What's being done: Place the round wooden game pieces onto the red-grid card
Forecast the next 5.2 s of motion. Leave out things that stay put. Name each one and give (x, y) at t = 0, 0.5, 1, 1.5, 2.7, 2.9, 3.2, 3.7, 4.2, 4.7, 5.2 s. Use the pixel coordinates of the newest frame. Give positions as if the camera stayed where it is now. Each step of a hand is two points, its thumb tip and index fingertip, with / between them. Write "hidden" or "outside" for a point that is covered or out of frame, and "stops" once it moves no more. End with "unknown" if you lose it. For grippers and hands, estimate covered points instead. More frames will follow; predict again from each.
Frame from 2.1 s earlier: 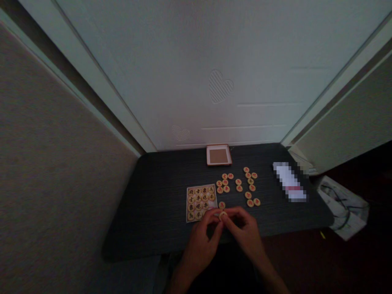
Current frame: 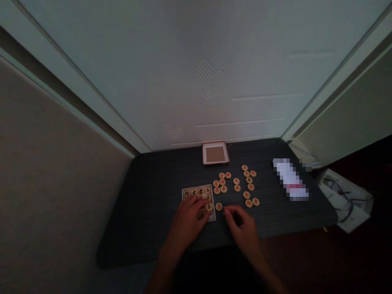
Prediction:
round wooden piece with black character: (249, 180) (249, 180) (249, 180) (249, 180) (249, 180) (252, 180) (262, 186) (236, 210) (214, 221) (212, 221) (216, 219)
left hand: (208, 212)/(212, 203) (208, 211)/(213, 202) (208, 211)/(213, 203) (197, 202)/(200, 197) (181, 207)/(185, 197) (182, 206)/(185, 198) (181, 206)/(185, 198) (179, 211)/(182, 205) (210, 228)/(213, 220) (208, 222)/(211, 218) (213, 227)/(216, 218)
right hand: (226, 211)/(224, 212) (226, 213)/(223, 213) (226, 212)/(224, 213) (227, 212)/(225, 214) (248, 179)/(253, 183) (251, 178)/(256, 182) (261, 185)/(265, 181) (235, 216)/(234, 205) (214, 227)/(211, 220) (213, 229)/(210, 217) (216, 223)/(214, 218)

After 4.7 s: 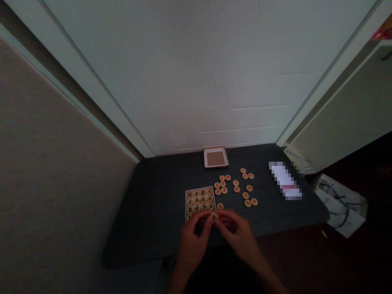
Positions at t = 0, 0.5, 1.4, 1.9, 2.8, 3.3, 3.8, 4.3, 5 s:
round wooden piece with black character: (215, 217) (219, 215) (218, 217) (214, 216) (215, 218) (212, 217) (211, 218) (208, 208) (212, 213)
left hand: (212, 219)/(213, 215) (216, 223)/(219, 215) (219, 221)/(218, 214) (216, 220)/(213, 213) (212, 217)/(215, 216) (215, 220)/(213, 220) (214, 222)/(214, 220) (210, 210)/(210, 207) (214, 212)/(215, 213)
right hand: (216, 223)/(213, 214) (218, 218)/(217, 215) (222, 213)/(217, 214) (219, 219)/(215, 213) (216, 225)/(214, 214) (215, 228)/(212, 218) (215, 230)/(211, 219) (221, 222)/(217, 216) (220, 222)/(217, 221)

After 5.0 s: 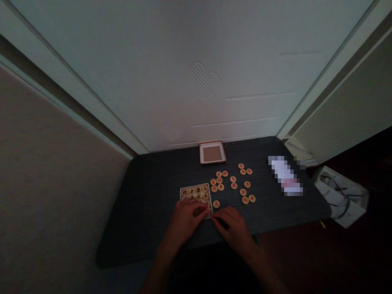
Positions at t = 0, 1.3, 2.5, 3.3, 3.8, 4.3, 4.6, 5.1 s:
left hand: (209, 211)/(210, 211) (186, 207)/(186, 202) (182, 209)/(180, 198) (182, 203)/(180, 194) (180, 205)/(179, 197) (177, 205)/(178, 200) (177, 205)/(179, 200) (184, 204)/(186, 198)
right hand: (215, 220)/(212, 219) (212, 223)/(207, 214) (214, 221)/(208, 218) (213, 221)/(209, 219) (223, 213)/(217, 206) (225, 177)/(223, 176) (225, 174)/(223, 173) (225, 188)/(222, 179)

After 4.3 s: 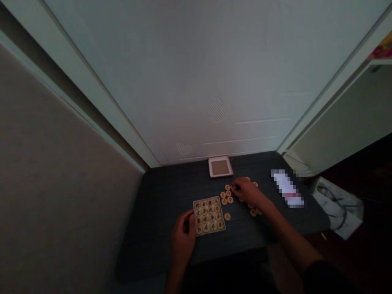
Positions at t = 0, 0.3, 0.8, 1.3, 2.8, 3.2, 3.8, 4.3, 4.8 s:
round wooden piece with red character: (233, 188) (234, 185) (236, 194) (223, 214) (227, 217) (226, 216) (226, 216) (226, 218) (226, 221)
left hand: (193, 217)/(193, 213) (193, 217)/(194, 213) (202, 216)/(202, 210) (226, 215)/(223, 213) (227, 222)/(227, 211) (229, 222)/(228, 214) (228, 221)/(227, 213) (229, 221)/(227, 218) (228, 221)/(228, 217)
right hand: (234, 190)/(232, 189) (234, 187)/(232, 186) (238, 201)/(235, 192) (227, 223)/(221, 214) (228, 220)/(225, 213) (228, 216)/(227, 216) (231, 220)/(227, 213) (231, 225)/(227, 218) (229, 227)/(225, 218)

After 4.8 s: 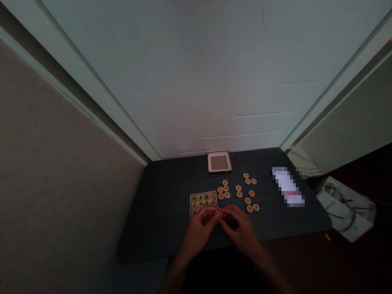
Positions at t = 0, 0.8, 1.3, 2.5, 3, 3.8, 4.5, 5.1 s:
round wooden piece with red character: (219, 215) (219, 216) (209, 210) (194, 199) stops
left hand: (220, 215)/(221, 212) (218, 215)/(221, 212) (210, 211)/(209, 208) (194, 199)/(193, 197) stops
right hand: (222, 221)/(218, 213) (221, 222)/(217, 213) (223, 222)/(218, 211) (226, 221)/(220, 214) (225, 221)/(219, 214) (225, 220)/(219, 214) (226, 181)/(226, 179) (225, 181)/(224, 178)

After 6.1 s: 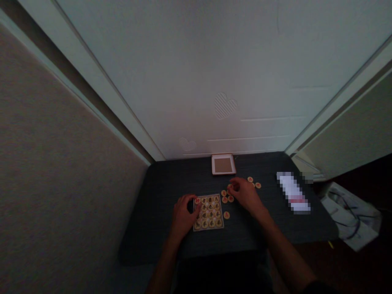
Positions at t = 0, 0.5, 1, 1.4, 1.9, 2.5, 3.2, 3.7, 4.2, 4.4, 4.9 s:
round wooden piece with red character: (230, 187) (227, 195) (224, 206) (220, 206) (221, 208) (221, 211) (222, 210) (222, 210) (222, 209) (223, 210) (223, 212)
left hand: (198, 203)/(197, 198) (199, 204)/(197, 199) (213, 208)/(214, 205) (220, 212)/(220, 208) (219, 209)/(219, 205) (219, 209)/(219, 208) (221, 215)/(221, 206) (222, 216)/(222, 207) (222, 217)/(222, 206) (222, 216)/(223, 207) (224, 218)/(225, 209)
right hand: (230, 187)/(229, 183) (228, 198)/(226, 193) (223, 210)/(220, 204) (225, 209)/(220, 204) (222, 214)/(218, 204) (222, 217)/(218, 207) (224, 216)/(219, 204) (225, 214)/(219, 206) (225, 215)/(222, 206) (226, 213)/(222, 208) (226, 210)/(223, 210)

